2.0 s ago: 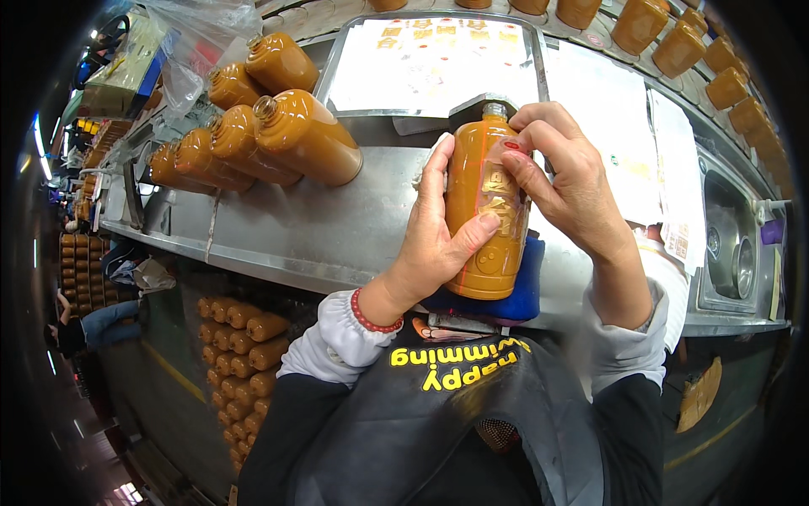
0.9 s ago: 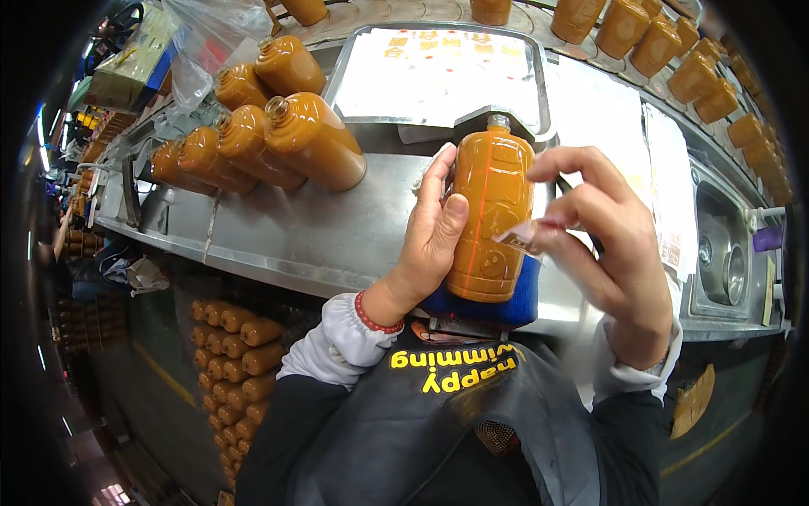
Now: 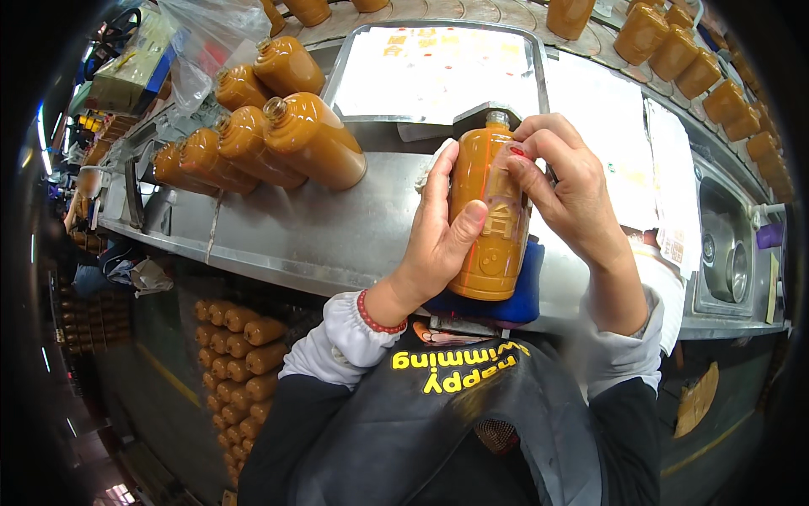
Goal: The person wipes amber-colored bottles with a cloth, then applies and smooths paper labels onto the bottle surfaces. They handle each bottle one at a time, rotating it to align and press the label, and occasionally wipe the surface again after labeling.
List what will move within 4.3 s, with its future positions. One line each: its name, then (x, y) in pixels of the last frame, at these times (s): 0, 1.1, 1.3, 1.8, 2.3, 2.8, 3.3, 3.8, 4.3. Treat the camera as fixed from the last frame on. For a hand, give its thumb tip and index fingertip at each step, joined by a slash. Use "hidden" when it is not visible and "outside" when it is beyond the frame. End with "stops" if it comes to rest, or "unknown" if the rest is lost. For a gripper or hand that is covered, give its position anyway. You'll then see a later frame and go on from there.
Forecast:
amber ceramic bottle: (489, 211) (488, 212) (489, 214) (489, 213) (493, 215) (507, 222) (189, 215) (198, 213) (183, 206)
gold-lettered decal label: (502, 202) (500, 203) (501, 205) (569, 236) (553, 73) (424, 65) (448, 66) (475, 69) (475, 69)
left hand: (482, 208)/(458, 151) (477, 203)/(455, 149) (471, 201)/(452, 147) (475, 185)/(457, 141) (493, 170)/(499, 152) (505, 171)/(506, 149) (187, 212)/(148, 225) (199, 215)/(162, 234) (305, 208)/(245, 165)
right hand: (511, 162)/(527, 161) (509, 163)/(525, 158) (509, 168)/(524, 162) (599, 213)/(616, 208) (554, 57)/(559, 62) (420, 55)/(419, 47) (545, 29)/(540, 25) outside outside

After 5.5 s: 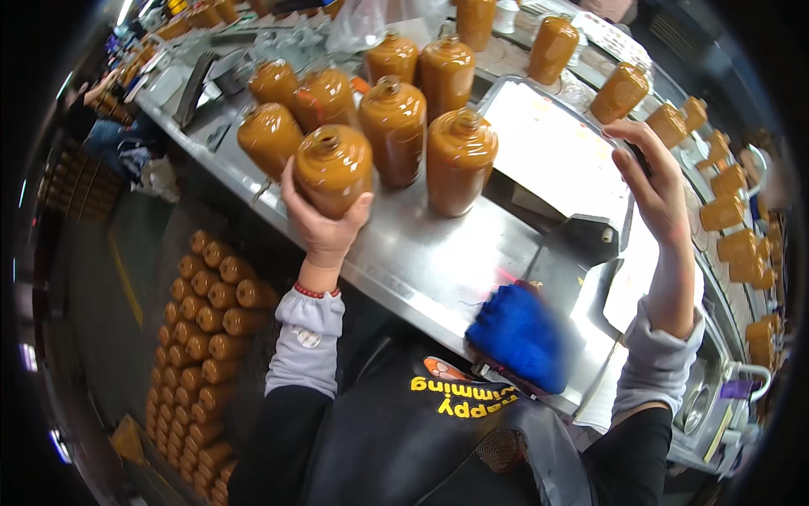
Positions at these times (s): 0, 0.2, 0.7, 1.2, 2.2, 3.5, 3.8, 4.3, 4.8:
amber ceramic bottle: (332, 171) (324, 178) (348, 178) stops
amber ceramic bottle: (475, 20) (475, 20) (475, 20) (561, 52) (640, 287) (554, 314) (556, 311) (547, 293) (550, 290)
gold-lettered decal label: hidden hidden hidden hidden hidden (610, 163) (622, 157) (649, 282) (588, 291)
left hand: (371, 200)/(294, 162) (352, 193)/(276, 170) (678, 92)/(657, 45) (587, 16)/(576, 10) (701, 221)/(699, 208) (580, 265)/(572, 239) (578, 265)/(571, 238) (530, 363)/(562, 272) (560, 312)/(554, 240)
right hand: (617, 155)/(609, 140) (647, 154)/(643, 147) (708, 272)/(709, 254) (692, 379)/(696, 367) (612, 348)/(668, 313) (617, 157)/(624, 153) (630, 152)/(636, 151) (665, 283)/(674, 283) (606, 269)/(615, 265)

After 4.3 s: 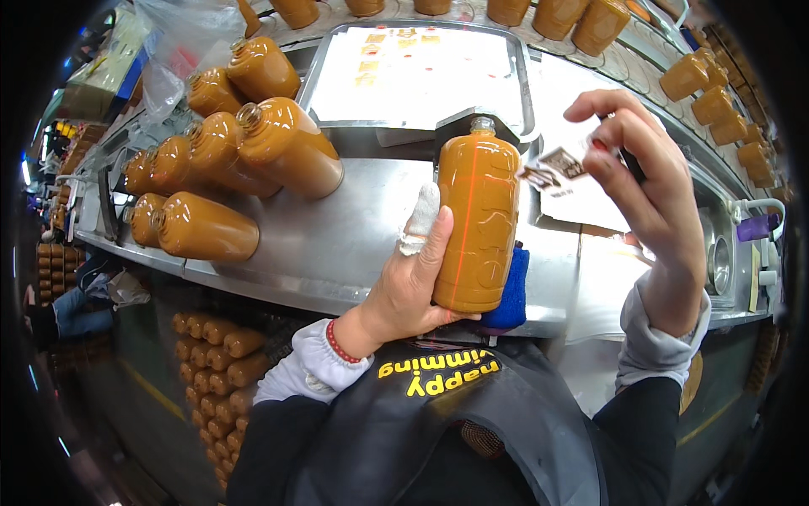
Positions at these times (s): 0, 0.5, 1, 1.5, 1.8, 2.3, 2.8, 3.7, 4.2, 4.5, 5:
gold-lettered decal label: (557, 167) (488, 211) stops
left hand: (473, 311)/(443, 203) (458, 252)/(430, 169) (465, 216)/(443, 155) (485, 234)/(442, 157) (483, 236)/(442, 157) (471, 224)/(442, 160) (481, 232)/(442, 158) (459, 214)/(446, 158) (474, 199)/(451, 148) (478, 185)/(453, 143) (475, 159)/(464, 137)
right hand: (582, 158)/(599, 153) (500, 173)/(511, 164) (495, 174)/(507, 162) (493, 175)/(508, 164) (492, 175)/(504, 164) (491, 175)/(509, 166) (492, 174)/(511, 166) (498, 227)/(523, 154) (492, 238)/(525, 156) stops

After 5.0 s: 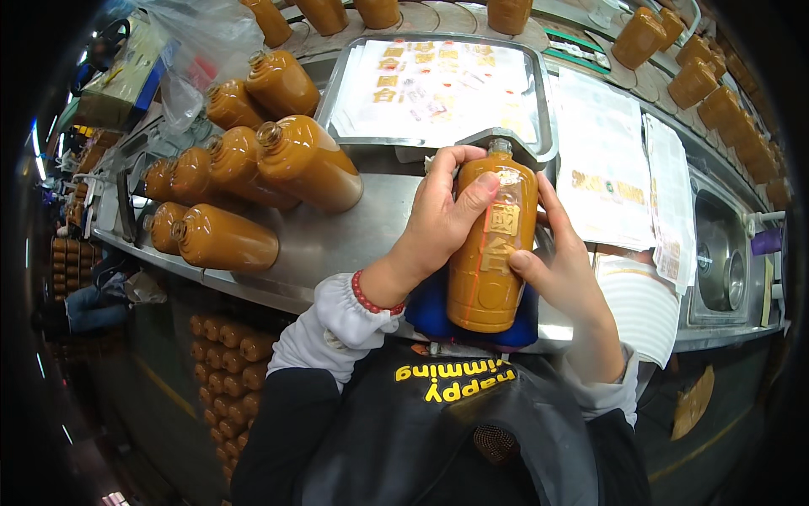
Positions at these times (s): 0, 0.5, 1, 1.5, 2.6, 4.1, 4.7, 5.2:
green plastic scraper: hidden (572, 207) (558, 203) (576, 221) (558, 181) (557, 209) hidden hidden
left hand: (490, 180)/(481, 156) (499, 179)/(488, 163) (502, 175)/(484, 155) (503, 183)/(489, 139) (496, 183)/(492, 152) (482, 180)/(490, 162) (506, 204)/(513, 192) (492, 255)/(462, 177)
right hand: (507, 255)/(539, 179) (575, 182)/(562, 156) (553, 182)/(544, 167) (576, 200)/(572, 177) (551, 164)/(551, 148) (547, 191)/(541, 175) (546, 211)/(538, 191) (518, 201)/(528, 198)

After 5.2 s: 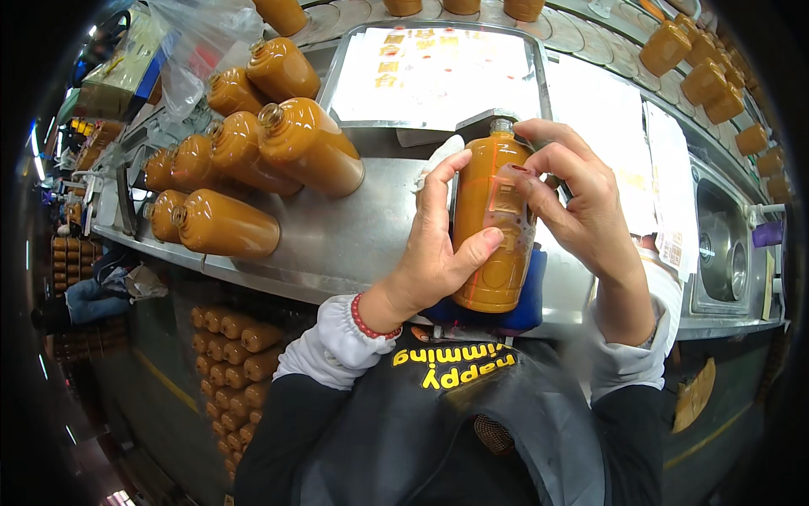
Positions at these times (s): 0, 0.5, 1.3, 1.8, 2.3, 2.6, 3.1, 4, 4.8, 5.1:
left hand: (495, 234)/(464, 157) (494, 228)/(464, 162) (487, 230)/(469, 159) (490, 232)/(464, 162) (492, 192)/(467, 146) (489, 182)/(469, 145) (485, 167)/(474, 138) (493, 154)/(492, 134) (500, 157)/(498, 128) (490, 159)/(496, 137)
right hand: (521, 180)/(530, 177) (519, 176)/(529, 175) (517, 174)/(528, 171) (517, 171)/(530, 170) (518, 169)/(531, 170) (528, 161)/(534, 160) (523, 226)/(516, 178) (525, 227)/(517, 174) (575, 172)/(568, 154) (569, 158)/(563, 151)

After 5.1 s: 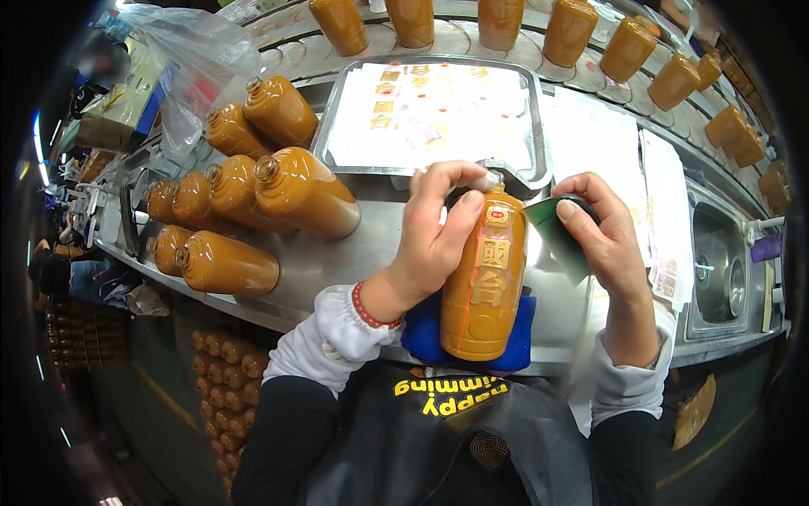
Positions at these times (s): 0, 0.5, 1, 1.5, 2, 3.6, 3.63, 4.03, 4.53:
green plastic scraper: (560, 231) (520, 199) (501, 312) (539, 259) (539, 257) (516, 273) (502, 300) (504, 355) (542, 211)
left hand: (480, 211)/(487, 187) (491, 302)/(503, 252) (447, 285)/(461, 222) (471, 319)/(487, 261) (471, 307)/(484, 241) (481, 355)/(462, 267) (480, 353)/(449, 258) stops
right hand: (560, 206)/(554, 197) (510, 185)/(513, 173) (500, 305)/(495, 295) (543, 240)/(540, 236) (544, 242)/(539, 238) (530, 287)/(538, 273) (519, 310)/(520, 299) (519, 334)/(510, 326) (516, 256)/(514, 243)

